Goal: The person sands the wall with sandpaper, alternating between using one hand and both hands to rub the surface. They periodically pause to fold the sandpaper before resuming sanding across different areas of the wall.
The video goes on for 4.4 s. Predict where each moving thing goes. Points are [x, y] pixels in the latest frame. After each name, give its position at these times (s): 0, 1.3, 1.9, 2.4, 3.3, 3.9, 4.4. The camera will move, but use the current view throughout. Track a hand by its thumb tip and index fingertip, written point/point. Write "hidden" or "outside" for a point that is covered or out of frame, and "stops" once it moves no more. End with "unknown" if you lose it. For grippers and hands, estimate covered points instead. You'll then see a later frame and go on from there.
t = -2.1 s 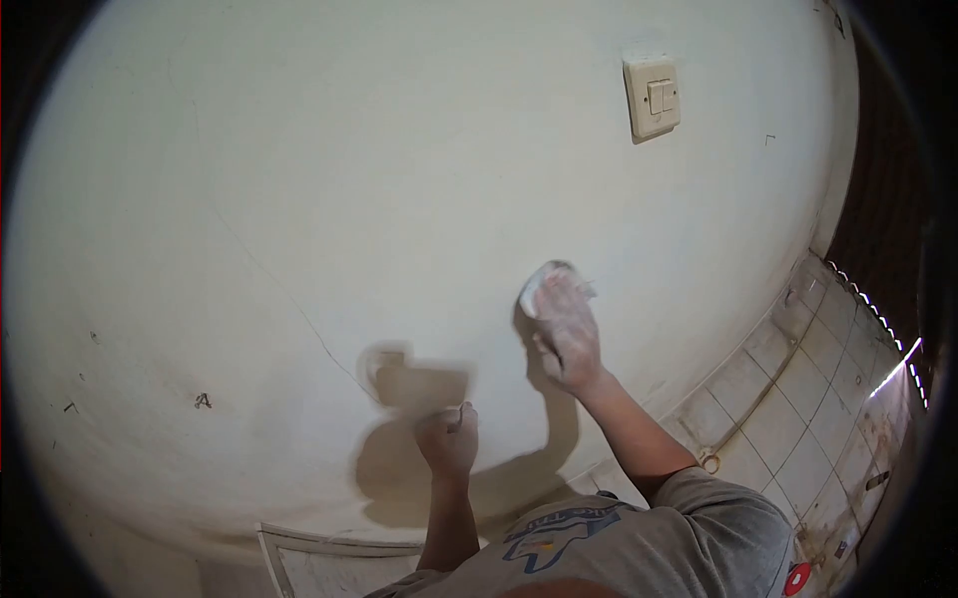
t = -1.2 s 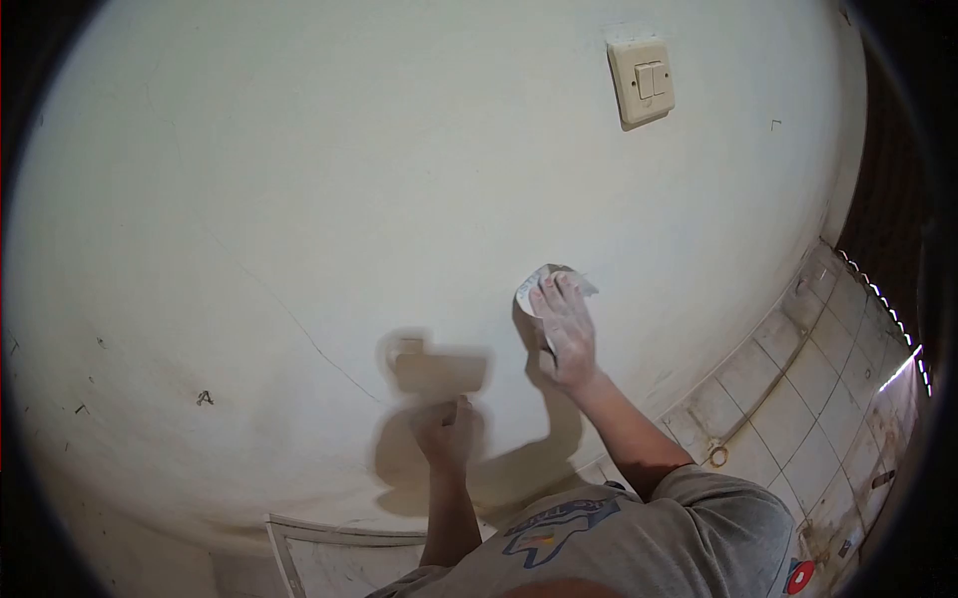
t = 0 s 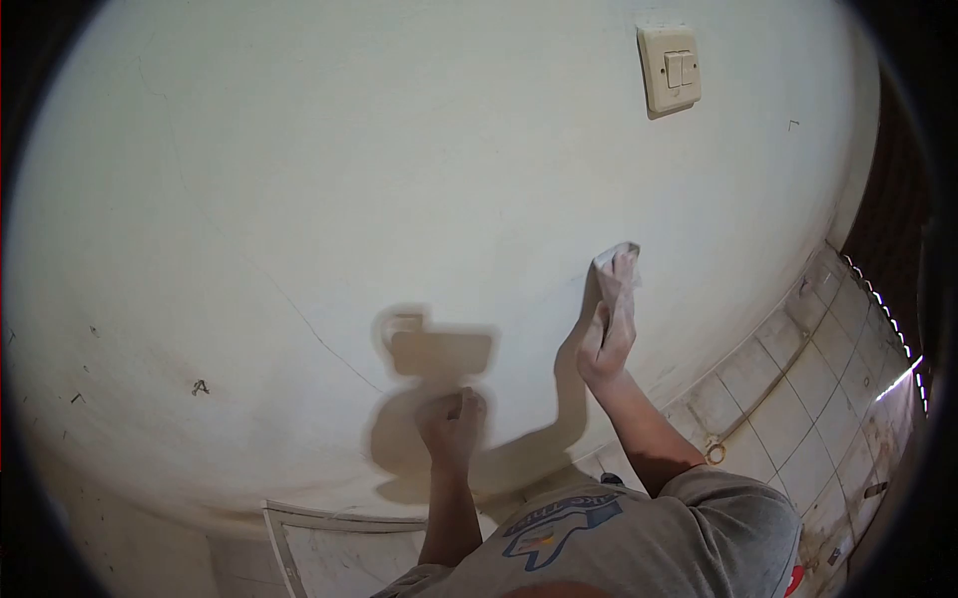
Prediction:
sheet of sandpaper: [617, 266] [607, 263] [573, 288] [588, 269] [634, 251] [638, 250] [600, 267]
left hand: [469, 389]/[473, 404] [467, 390]/[472, 404] [469, 393]/[467, 407] [467, 393]/[469, 403] [469, 386]/[473, 404] [474, 396]/[467, 419] [477, 399]/[463, 423]
right hand: [605, 305]/[605, 266] [604, 304]/[601, 267] [560, 330]/[559, 288] [571, 310]/[570, 267] [615, 286]/[620, 245] [615, 285]/[622, 246] [573, 302]/[582, 260]

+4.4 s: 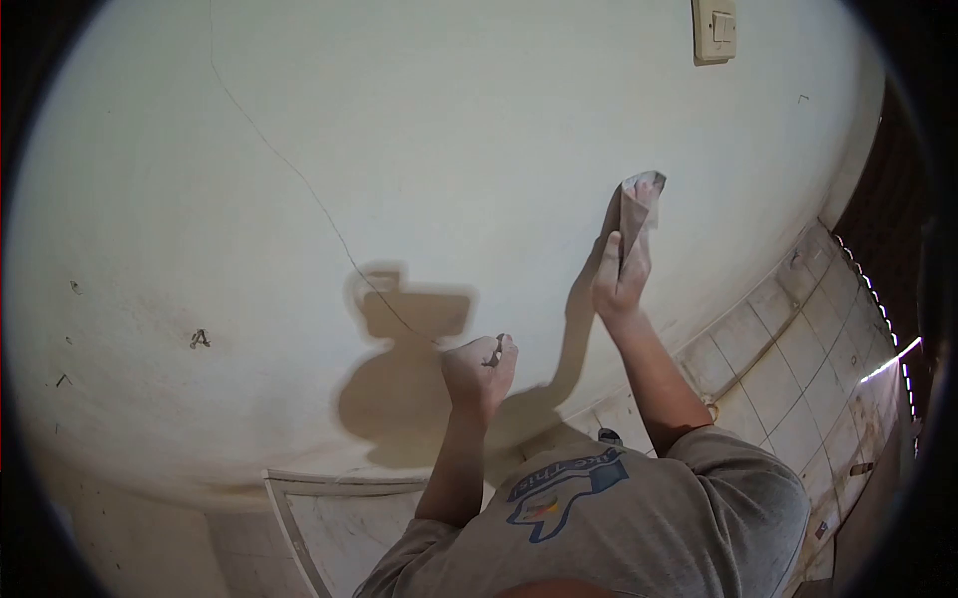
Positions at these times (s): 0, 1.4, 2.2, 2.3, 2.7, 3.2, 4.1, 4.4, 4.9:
sheet of sandpaper: [641, 200] [718, 188] [589, 209] [545, 275] [542, 190] [526, 232] [346, 352] [456, 293] [426, 276]
left hand: [507, 339]/[492, 366] [515, 377]/[540, 391] [523, 361]/[544, 375] [508, 364]/[530, 379] [427, 368]/[454, 384] [408, 388]/[425, 388] [359, 354]/[352, 340] [504, 309]/[484, 265] [477, 273]/[425, 256]
right hand: [613, 235]/[624, 193] [705, 202]/[710, 181] [578, 264]/[573, 218] [548, 314]/[531, 278] [525, 251]/[512, 195] [511, 290]/[499, 240] [588, 328]/[569, 335] [643, 320]/[628, 336] [678, 268]/[654, 285]

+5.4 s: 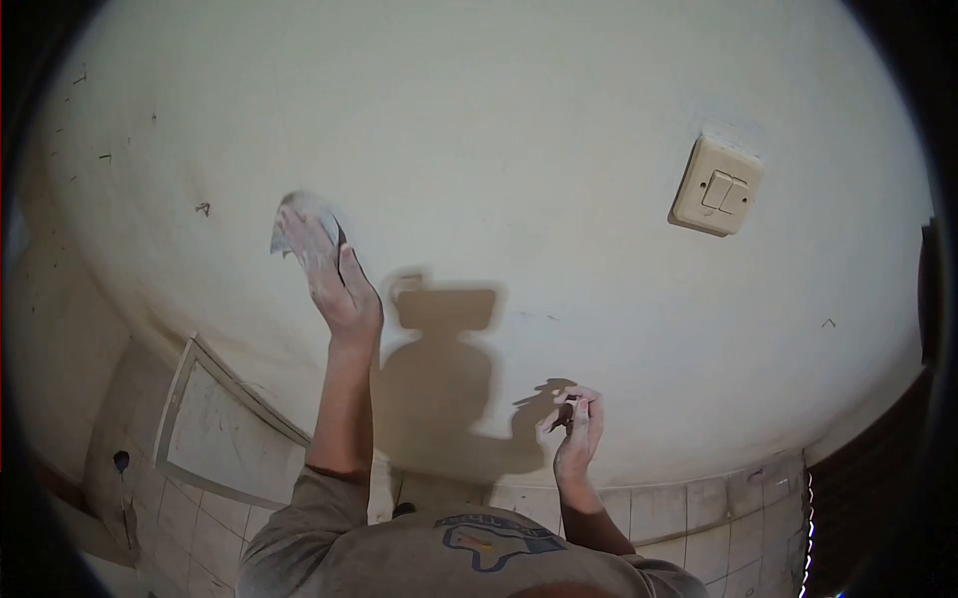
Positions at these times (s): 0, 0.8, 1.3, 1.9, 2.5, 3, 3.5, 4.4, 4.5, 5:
sheet of sandpaper: [304, 224] [330, 299] [346, 296] [316, 265] [404, 306] [372, 248] [266, 197] [343, 314] [325, 291] [418, 336]
left hand: [345, 246]/[312, 208] [352, 334]/[350, 303] [370, 327]/[352, 281] [348, 299]/[339, 262] [426, 330]/[424, 293] [415, 277]/[395, 227] [298, 229]/[287, 178] [351, 338]/[356, 309] [340, 315]/[346, 284] [423, 371]/[439, 345]
right hand: [588, 399]/[569, 392] [425, 414]/[421, 405] [388, 397]/[380, 406] [471, 421]/[460, 430] [548, 420]/[529, 434] [531, 437]/[510, 447] [492, 433]/[481, 446] [415, 420]/[408, 431] [426, 419]/[419, 431] [499, 427]/[485, 438]

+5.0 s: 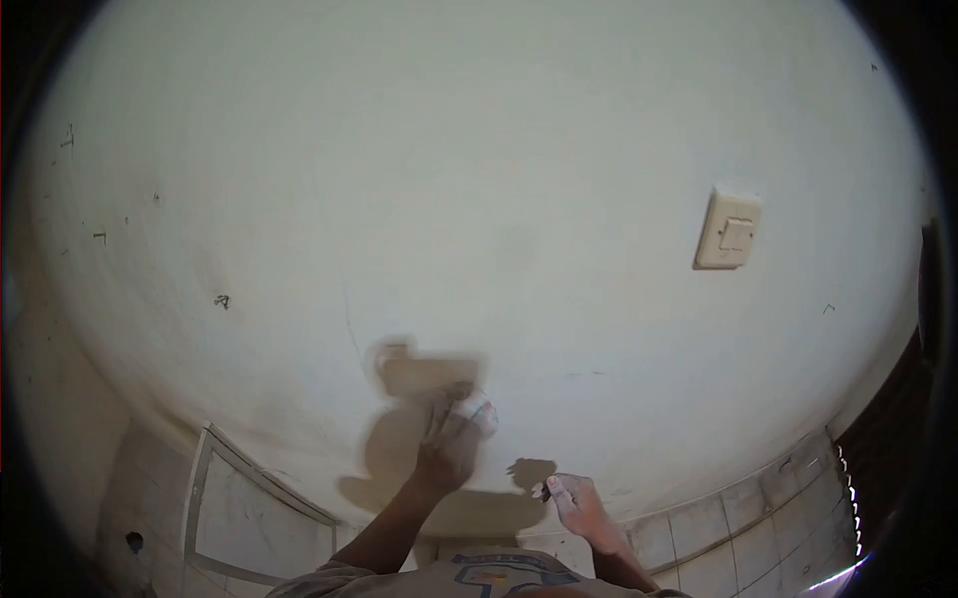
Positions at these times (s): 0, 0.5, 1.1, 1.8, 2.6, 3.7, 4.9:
sheet of sandpaper: [463, 410] [525, 393] [565, 400] [620, 495] [719, 323] [763, 341] [622, 456]
left hand: [473, 442]/[485, 414] [540, 418]/[514, 379] [580, 419]/[578, 386] [596, 500]/[594, 487] [509, 507]/[523, 472] [618, 481]/[624, 478] [633, 451]/[620, 435]
right hand: [554, 480]/[540, 492] [625, 482]/[608, 494] [646, 503]/[630, 518] [645, 498]/[653, 474] [693, 372]/[718, 326] [740, 364]/[756, 334] [658, 456]/[631, 447]

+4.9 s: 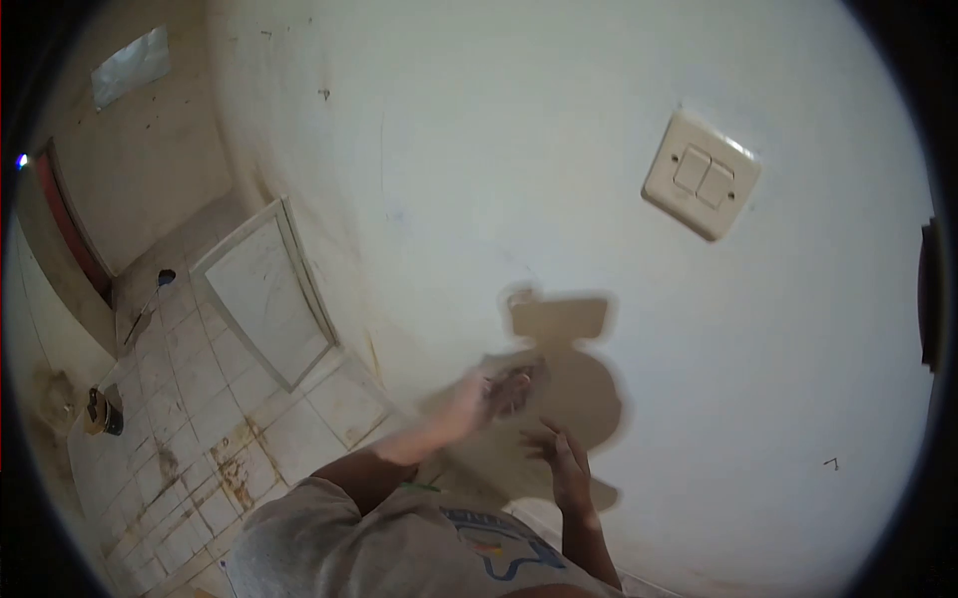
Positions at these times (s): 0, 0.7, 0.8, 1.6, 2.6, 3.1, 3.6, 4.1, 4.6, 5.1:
sheet of sandpaper: [512, 386] [498, 178] [510, 158] [538, 120] [751, 446] [670, 318] [572, 302] [471, 282] [473, 373] [488, 286]
left hand: [521, 387]/[529, 370] [493, 213]/[517, 167] [505, 198]/[530, 146] [552, 174]/[565, 97] [540, 408]/[554, 376] [477, 377]/[489, 360] [426, 314]/[430, 295] [421, 310]/[426, 301] [433, 358]/[469, 363] [484, 307]/[499, 279]
right hand: [558, 438]/[551, 413] [551, 412]/[506, 402] [553, 399]/[504, 386] [555, 415]/[530, 408] [725, 468]/[743, 440] [628, 341]/[652, 301] [539, 325]/[558, 290] [450, 318]/[454, 278] [492, 392]/[481, 370] [506, 443]/[485, 418]

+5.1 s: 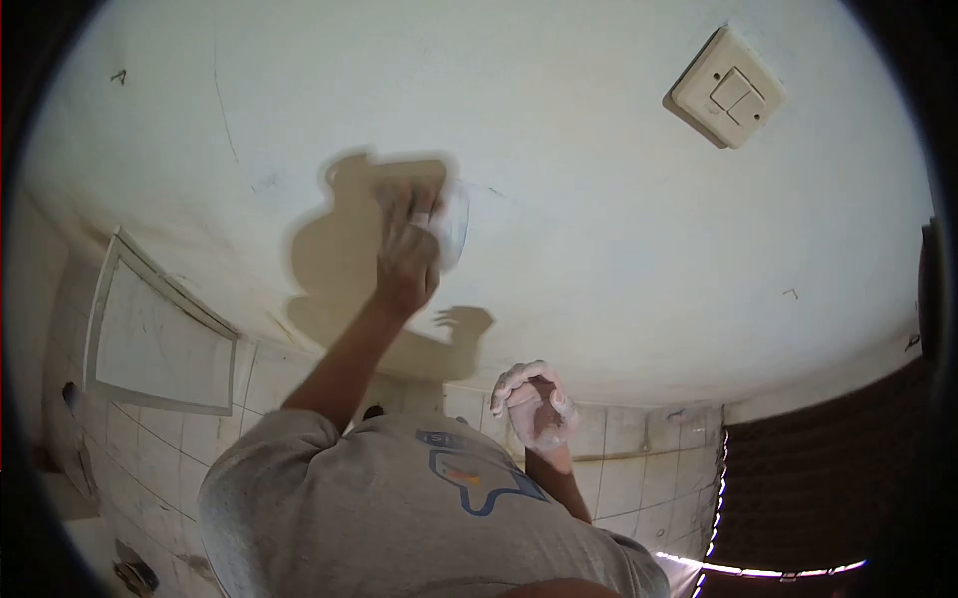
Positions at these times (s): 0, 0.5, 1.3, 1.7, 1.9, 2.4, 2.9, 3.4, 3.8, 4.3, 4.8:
sheet of sandpaper: [430, 221] [362, 115] [461, 212] [480, 85] [457, 246] [545, 350] [554, 209] [491, 130] [404, 164] [355, 278] [278, 180]
left hand: [433, 247]/[442, 209] [384, 186]/[388, 160] [469, 247]/[485, 207] [472, 169]/[487, 113] [461, 258]/[460, 221] [506, 353]/[504, 333] [422, 312]/[397, 239] [324, 303]/[335, 283] [285, 288]/[298, 279] [267, 290]/[285, 280] [255, 275]/[274, 270]
right hand: [559, 393]/[517, 377] [582, 361]/[548, 352] [599, 379]/[559, 362] [586, 384]/[550, 377] [569, 394]/[540, 393] [559, 376]/[547, 344] [528, 250]/[529, 196] [441, 184]/[427, 117] [370, 193]/[372, 133] [331, 304]/[329, 266] [287, 209]/[255, 168]

